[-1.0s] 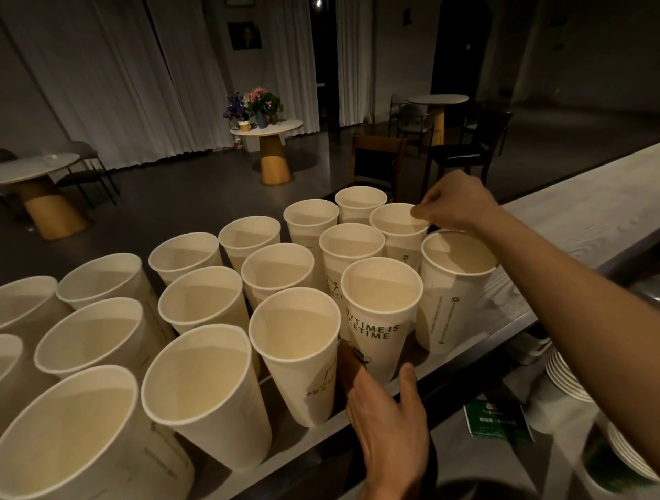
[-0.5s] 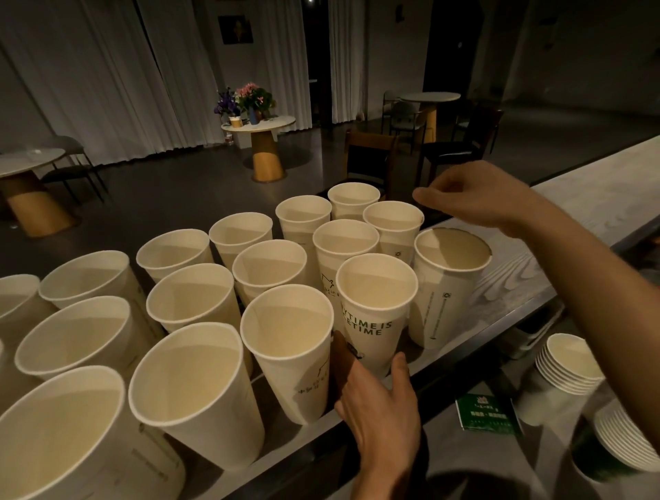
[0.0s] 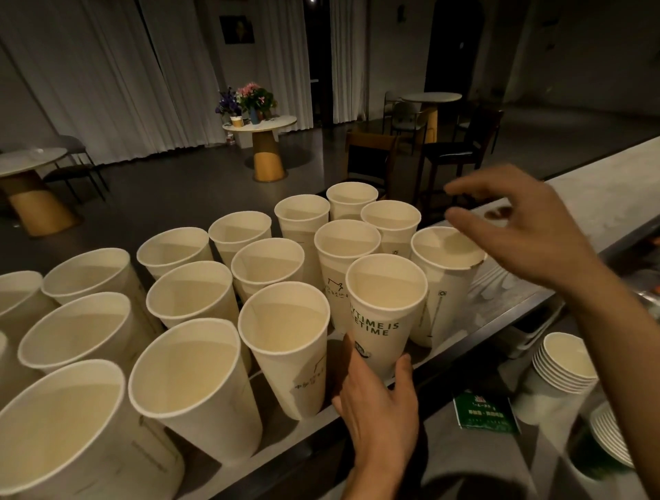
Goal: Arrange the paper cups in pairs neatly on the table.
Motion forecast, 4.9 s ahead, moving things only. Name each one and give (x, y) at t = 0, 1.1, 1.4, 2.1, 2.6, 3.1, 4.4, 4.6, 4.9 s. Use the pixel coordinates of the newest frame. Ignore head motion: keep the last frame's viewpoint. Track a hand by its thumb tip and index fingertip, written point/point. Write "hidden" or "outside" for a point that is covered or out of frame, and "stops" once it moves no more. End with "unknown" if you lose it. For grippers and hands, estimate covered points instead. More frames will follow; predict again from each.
white paper cup with green TIME IS lettering: (383, 315) (380, 317) (380, 318) (380, 317) (378, 315) (372, 313) stops
white paper cup with vertical line print: (443, 285) (443, 285) (443, 285) (443, 285) (443, 285) (439, 283) (432, 290) stops
left hand: (405, 354)/(349, 320) (400, 354)/(345, 327) (401, 355)/(349, 331) (401, 354)/(344, 328) (400, 353)/(345, 325) (400, 347)/(345, 325) (393, 348)/(348, 326) (396, 357)/(352, 331) (406, 386)/(346, 347)
right hand: (447, 212)/(443, 182) (360, 251)/(352, 251) (355, 250)/(349, 255) (360, 248)/(356, 253) (403, 212)/(393, 182) (428, 317)/(437, 253) (440, 240)/(416, 262) (480, 232)/(432, 245) (558, 259)/(517, 249)

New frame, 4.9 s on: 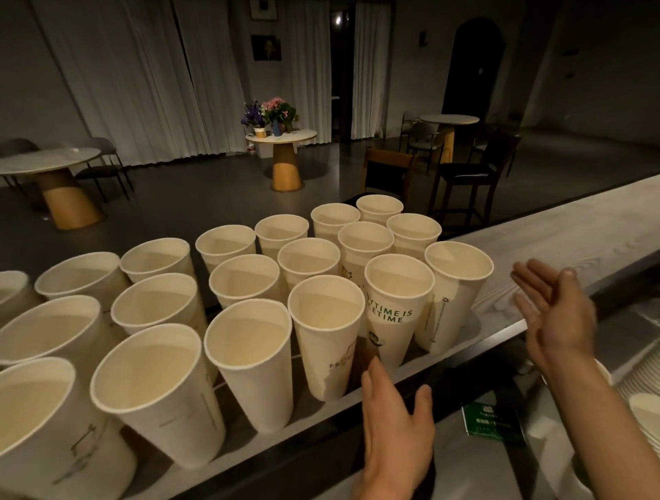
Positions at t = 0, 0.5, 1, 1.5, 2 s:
left hand: (424, 374)/(370, 338) (382, 435)/(307, 379) (383, 415)/(305, 369) (378, 411)/(307, 364) (361, 415)/(302, 363)
right hand: (564, 271)/(527, 262) (383, 379)/(371, 351) (359, 371)/(359, 346) (410, 353)/(399, 346) (396, 387)/(383, 385)

